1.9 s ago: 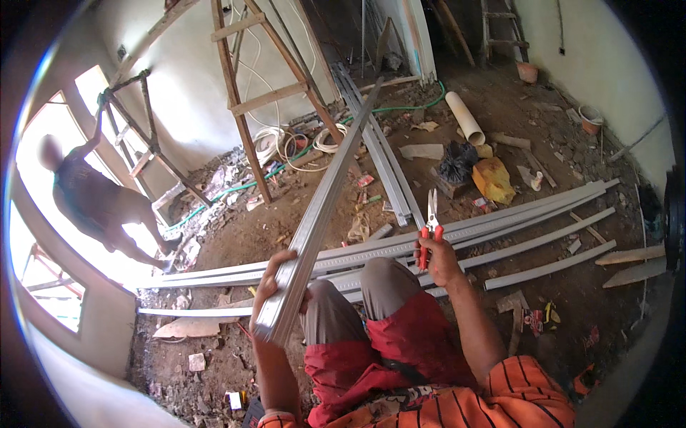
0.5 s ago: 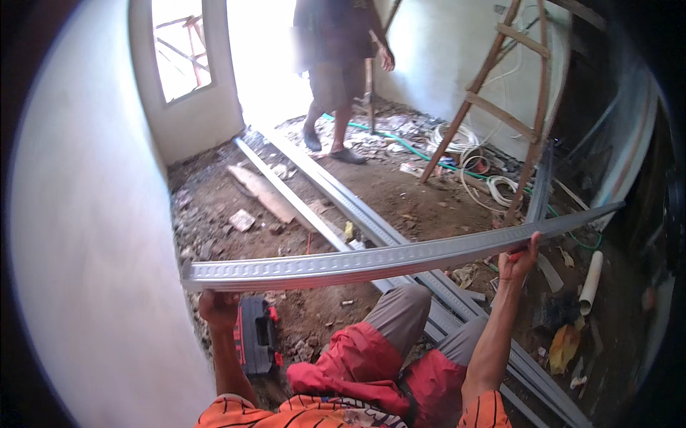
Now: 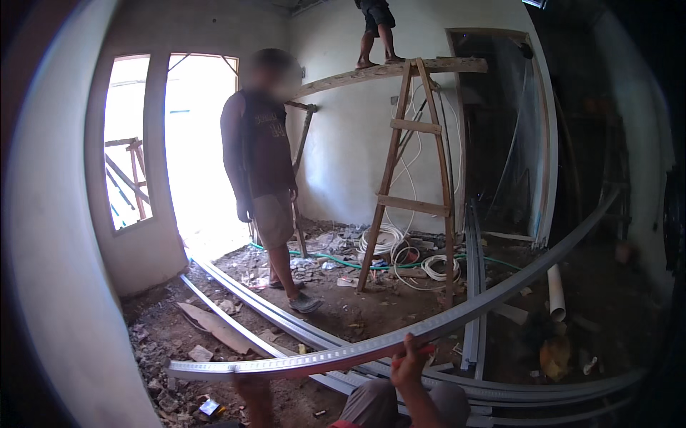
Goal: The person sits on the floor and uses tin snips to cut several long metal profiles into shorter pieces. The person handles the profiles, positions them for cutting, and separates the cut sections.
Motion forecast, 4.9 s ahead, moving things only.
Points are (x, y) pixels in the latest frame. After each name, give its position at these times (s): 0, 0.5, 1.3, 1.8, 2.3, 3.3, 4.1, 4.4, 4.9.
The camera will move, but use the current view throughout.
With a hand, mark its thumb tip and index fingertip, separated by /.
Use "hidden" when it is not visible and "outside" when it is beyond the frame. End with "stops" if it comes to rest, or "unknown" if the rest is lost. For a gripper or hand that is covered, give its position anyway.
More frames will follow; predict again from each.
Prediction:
long silver metal profile: (413, 336) (430, 389) (429, 374) (386, 380) (355, 370) (341, 362) (336, 367) (356, 381) (350, 389)
red-handled tin snips: (422, 351) (544, 382) (563, 408) hidden hidden outside outside outside (493, 415)
left hand: (228, 371)/(238, 358) (211, 340)/(218, 342) (384, 348)/(386, 350) (362, 351)/(367, 352) (317, 334)/(329, 331) (297, 317)/(301, 318) (303, 324)/(302, 325) (296, 320)/(300, 320) (297, 323)/(300, 324)
right hand: (413, 336)/(419, 332) (565, 370)/(560, 356) (589, 383)/(587, 371) unknown

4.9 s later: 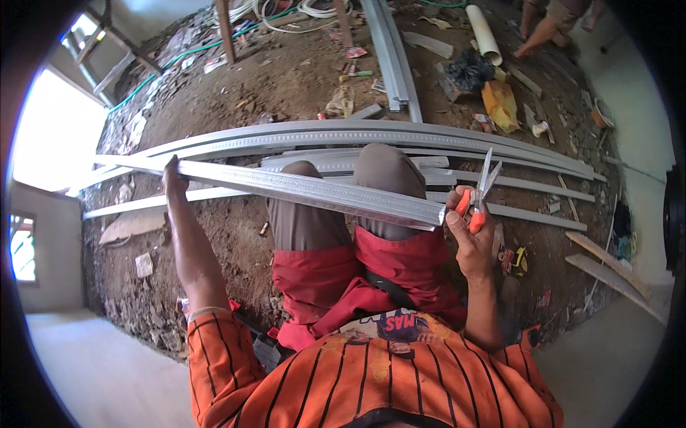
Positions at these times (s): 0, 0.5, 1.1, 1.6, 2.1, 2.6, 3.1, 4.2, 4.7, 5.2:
long silver metal profile: (273, 184) (259, 173) (252, 124) (276, 135) (285, 172) (270, 182) (278, 182) (278, 201) (258, 178) (235, 158)
red-handled tin snips: (477, 200) (466, 196) (561, 172) (546, 166) (525, 168) (502, 170) (486, 183) (476, 189) (471, 199) (389, 162)
left hand: (173, 156)/(178, 155) (180, 153)/(179, 153) (189, 118)/(199, 116) (221, 125)/(223, 132) (248, 164)/(248, 169) (239, 172)/(240, 176) (244, 174)/(239, 180) (246, 195)/(243, 203) (244, 164)/(235, 171) (282, 150)/(287, 153)
right hand: (453, 215)/(460, 194) (447, 213)/(449, 190) (549, 173)/(555, 151) (534, 167)/(532, 164) (514, 170)/(520, 166) (490, 172)/(499, 165) (473, 183)/(481, 175) (468, 196)/(470, 191) (455, 209)/(453, 207) (362, 187)/(362, 189)

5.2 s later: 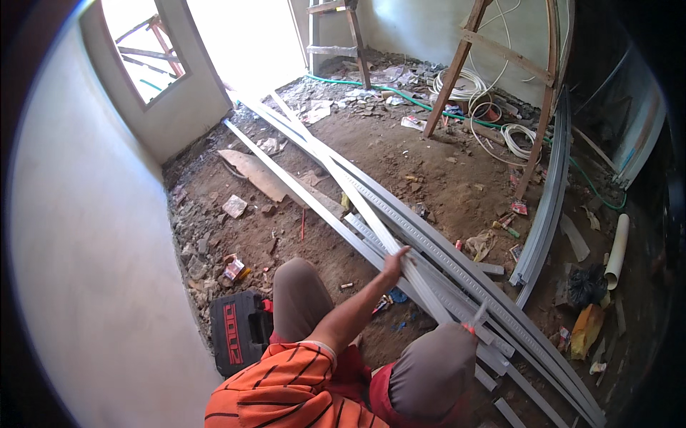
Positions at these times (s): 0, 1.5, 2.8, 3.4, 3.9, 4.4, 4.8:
long silver metal profile: (370, 219) (297, 219) (297, 216) (298, 224) (299, 237) (303, 243) (307, 247)
red-handled tin snips: (473, 324) (380, 335) (359, 336) (355, 341) (349, 343) (354, 343) (356, 344)
left hand: (408, 247)/(409, 251) (288, 227)/(315, 215) (314, 254)/(338, 256) (322, 264)/(330, 260) (306, 263)/(323, 262) (308, 264)/(327, 262) (313, 265)/(330, 265)
right hand: (439, 327)/(438, 327) (383, 344)/(397, 318) (351, 363)/(349, 342) (349, 367)/(347, 345) (347, 369)/(342, 350) (356, 372)/(349, 348) (359, 373)/(349, 352)

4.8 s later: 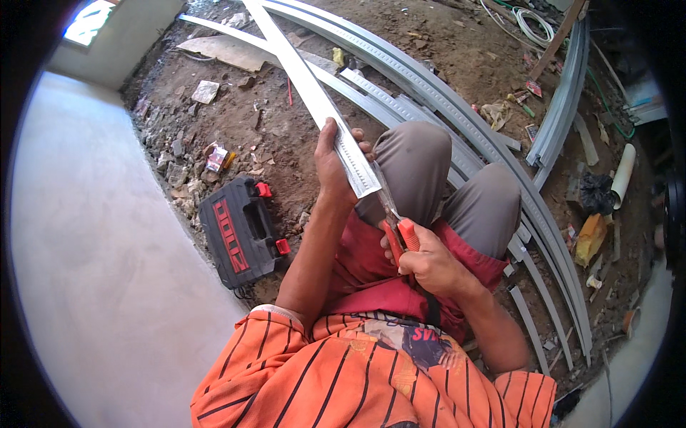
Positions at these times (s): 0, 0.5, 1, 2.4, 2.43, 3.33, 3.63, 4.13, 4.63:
long silver metal profile: (314, 98) (319, 101) (317, 102) (321, 103) (322, 104) stops
red-handled tin snips: (394, 223) (398, 228) (396, 227) (395, 220) (397, 220) (403, 226) (407, 223) (402, 226) (408, 224)
left hand: (325, 121)/(347, 119) (329, 125)/(353, 121) (328, 129)/(353, 123) (324, 129)/(350, 121) (323, 128)/(351, 120) (343, 122)/(354, 124) (346, 119)/(359, 131) (350, 120)/(358, 127) (350, 121)/(357, 123)
right hand: (403, 263)/(384, 233) (403, 270)/(383, 244) (398, 265)/(385, 247) (404, 265)/(378, 238) (409, 270)/(381, 242) (412, 262)/(403, 232) (416, 254)/(410, 224) (407, 266)/(392, 238) (416, 258)/(408, 227)

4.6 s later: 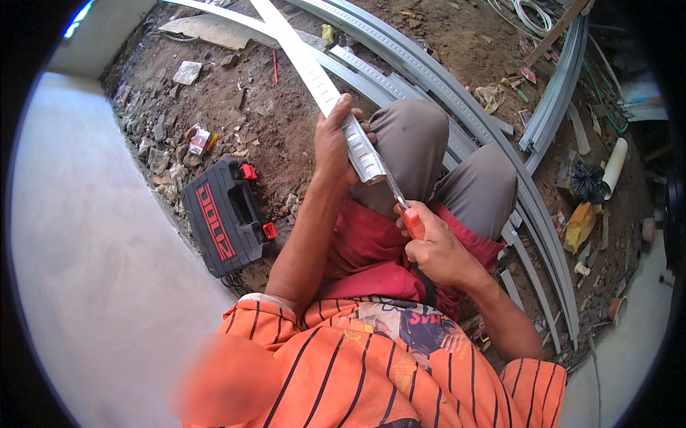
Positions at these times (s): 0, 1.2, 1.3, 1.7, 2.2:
right hand: (413, 243)/(404, 211) (400, 242)/(391, 227) stops

